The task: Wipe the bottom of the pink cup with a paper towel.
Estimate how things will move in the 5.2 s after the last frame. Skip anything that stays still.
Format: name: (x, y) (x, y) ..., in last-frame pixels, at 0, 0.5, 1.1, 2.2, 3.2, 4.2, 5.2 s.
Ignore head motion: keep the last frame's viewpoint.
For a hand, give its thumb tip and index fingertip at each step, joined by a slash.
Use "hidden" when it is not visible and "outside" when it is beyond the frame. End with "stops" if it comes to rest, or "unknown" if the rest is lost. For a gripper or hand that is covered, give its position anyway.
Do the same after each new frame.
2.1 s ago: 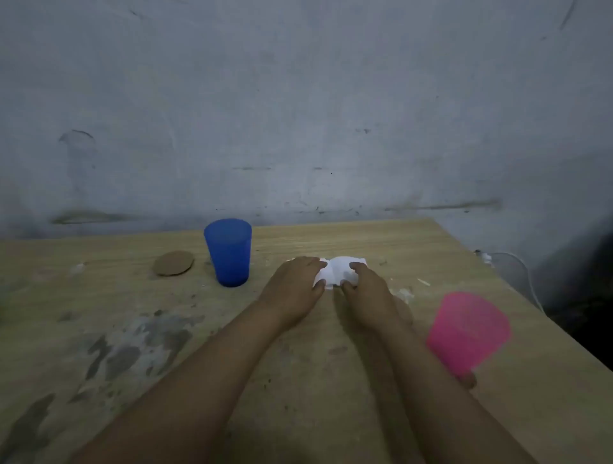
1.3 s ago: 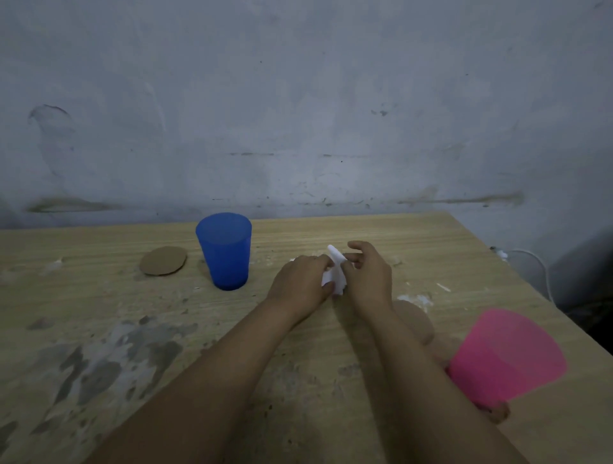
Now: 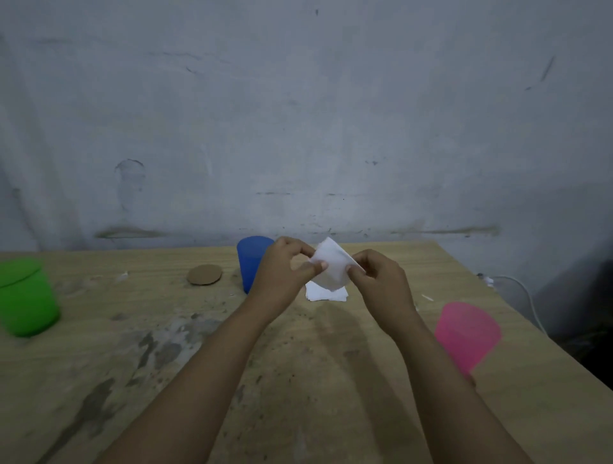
pink plastic cup: (466, 335) (466, 335) (466, 335) (453, 298) (464, 291) (463, 295) (463, 289)
white paper towel: (332, 263) (402, 367) (529, 391) (483, 329) (468, 340) (500, 332) (492, 342)
left hand: (324, 260)/(318, 257) (396, 337)/(399, 325) (458, 359)/(444, 320) (475, 316)/(433, 275) (482, 310)/(443, 269) (484, 313)/(443, 270) (482, 307)/(440, 267)
right hand: (351, 268)/(347, 273) (406, 357)/(410, 346) (549, 402)/(540, 378) (488, 336)/(468, 320) (484, 336)/(463, 321) (485, 338)/(485, 320) (508, 337)/(491, 332)

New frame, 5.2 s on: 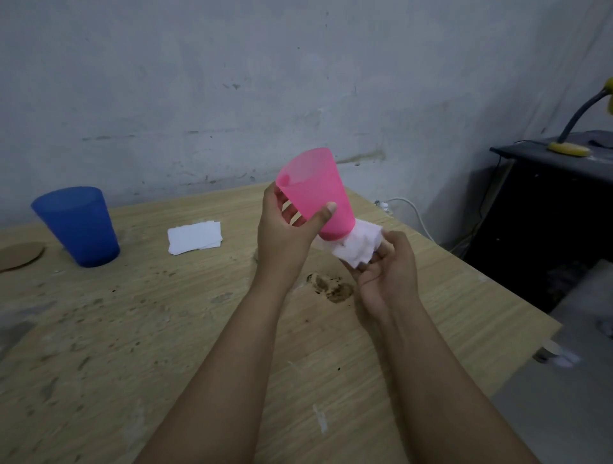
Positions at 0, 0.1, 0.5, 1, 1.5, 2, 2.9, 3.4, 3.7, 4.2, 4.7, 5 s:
pink plastic cup: (317, 192) (319, 195) (314, 192) (319, 196) (329, 208) (335, 216) stops
white paper towel: (356, 243) (350, 245) (340, 250) (341, 257) (377, 244) (367, 243) (315, 262) (307, 258) (304, 253) (322, 256) (314, 256) (315, 256)
left hand: (333, 204)/(292, 174) (335, 207)/(293, 175) (333, 205)/(291, 172) (339, 211)/(296, 174) (343, 221)/(310, 184) (345, 234)/(302, 197) (300, 244)/(300, 252) (290, 236)/(287, 238) (287, 233)/(284, 236) (305, 242)/(289, 230) (301, 242)/(293, 227) (301, 256)/(302, 238)
right hand: (372, 234)/(356, 234) (370, 222)/(346, 227) (351, 243)/(343, 239) (354, 250)/(342, 246) (384, 241)/(385, 238) (381, 247)/(372, 240) (337, 242)/(319, 246) (331, 239)/(332, 232) (327, 250)/(323, 239) (341, 240)/(324, 240) (327, 255)/(328, 239) (328, 253)/(334, 225)

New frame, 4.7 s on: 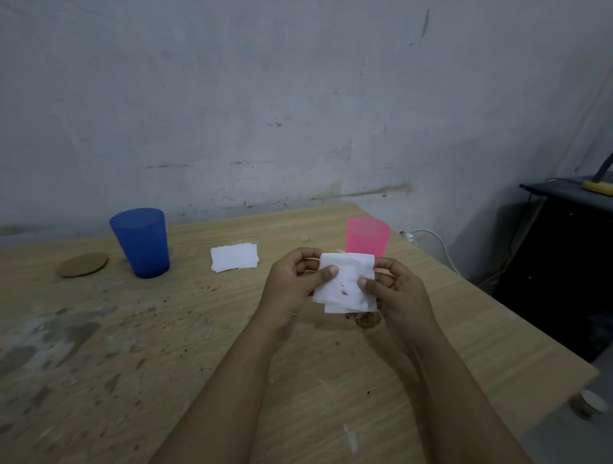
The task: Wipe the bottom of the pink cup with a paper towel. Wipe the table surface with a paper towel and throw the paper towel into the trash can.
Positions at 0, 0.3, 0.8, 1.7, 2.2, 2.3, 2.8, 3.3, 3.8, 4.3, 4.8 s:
white paper towel: (347, 282) (347, 282) (349, 299) (357, 285) (374, 297) (368, 296) (357, 304) (367, 301) (357, 301) (351, 300) (356, 292)
left hand: (336, 268)/(329, 254) (335, 281)/(337, 265) (321, 290)/(343, 284) (342, 275)/(337, 253) (338, 322)/(329, 294) (339, 329)/(325, 297) (324, 324)/(323, 295) (360, 348)/(327, 297) (370, 359)/(325, 295) (373, 366)/(326, 295) (374, 363)/(326, 293)
right hand: (359, 282)/(361, 267) (360, 280)/(366, 254) (352, 283)/(349, 281) (347, 299)/(346, 276) (383, 302)/(376, 302) (373, 307)/(362, 310) (363, 316)/(359, 316) (372, 314)/(370, 316) (368, 316)/(361, 314) (362, 309)/(351, 305) (369, 301)/(355, 291)

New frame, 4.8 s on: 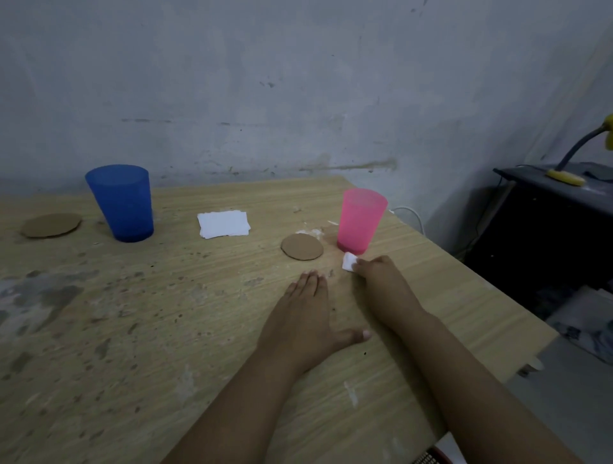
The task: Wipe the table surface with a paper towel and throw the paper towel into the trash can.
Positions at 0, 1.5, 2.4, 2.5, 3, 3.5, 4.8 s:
white paper towel: (351, 262) (330, 268) (347, 277) (347, 277) (355, 292) (356, 293) (381, 282)
left hand: (372, 327)/(323, 262) (366, 319)/(317, 254) (333, 279)/(336, 265) (333, 281)/(335, 266) (335, 285)/(343, 279) (333, 283)/(354, 264) (322, 287)/(316, 260)
right hand: (363, 270)/(349, 261) (341, 277)/(324, 267) (351, 287)/(333, 274) (348, 284)/(333, 275) (357, 280)/(345, 277) (348, 300)/(341, 286) (386, 284)/(378, 274)

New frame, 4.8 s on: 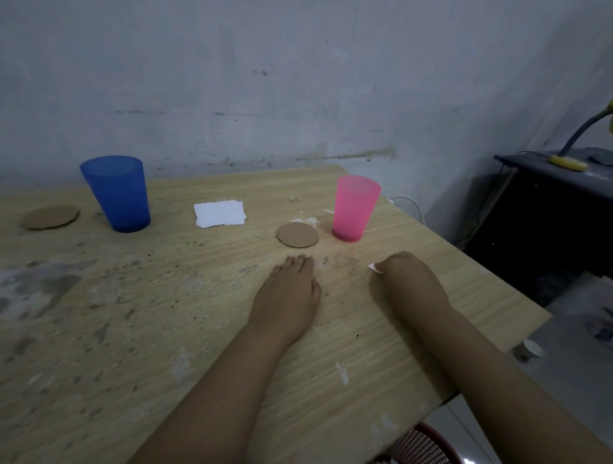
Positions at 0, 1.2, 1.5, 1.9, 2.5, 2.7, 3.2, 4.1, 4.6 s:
white paper towel: (374, 268) (338, 248) (334, 269) (327, 259) (341, 286) (343, 269) (333, 290) (345, 288) (349, 285)
left hand: (316, 273)/(310, 247) (351, 312)/(307, 252) (352, 313)/(307, 253) (352, 314)/(306, 252) (353, 323)/(308, 251) (355, 322)/(308, 251) (354, 321)/(307, 249) (355, 331)/(312, 252) (356, 330)/(314, 251)
right hand: (379, 270)/(372, 261) (345, 247)/(345, 248) (340, 277)/(329, 267) (336, 264)/(324, 258) (345, 297)/(338, 278) (347, 267)/(344, 263) (343, 299)/(329, 297) (350, 296)/(344, 299) (355, 284)/(346, 289)

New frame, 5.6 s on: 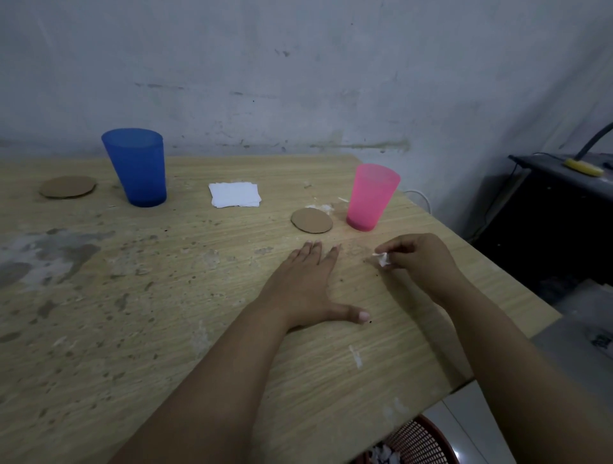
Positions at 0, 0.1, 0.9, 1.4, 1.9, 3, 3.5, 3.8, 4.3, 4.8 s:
white paper towel: (382, 259) (383, 263) (370, 263) (383, 316) (389, 276) (403, 286) (378, 293) (379, 280) (381, 260) hidden
left hand: (370, 316)/(339, 236) (370, 316)/(339, 236) (366, 311)/(337, 237) (366, 330)/(337, 248) (379, 306)/(368, 254) (361, 283)/(383, 255) (344, 284)/(364, 262) (346, 283)/(367, 262) (358, 282)/(357, 254) (367, 282)/(366, 254)
right hand: (386, 259)/(376, 252) (389, 261)/(377, 259) (373, 262)/(365, 259) (369, 322)/(359, 320) (385, 279)/(389, 271) (404, 286)/(400, 281) (380, 292)/(374, 286) (375, 293)/(361, 284) (385, 259)/(381, 256) (387, 274)/(377, 271)

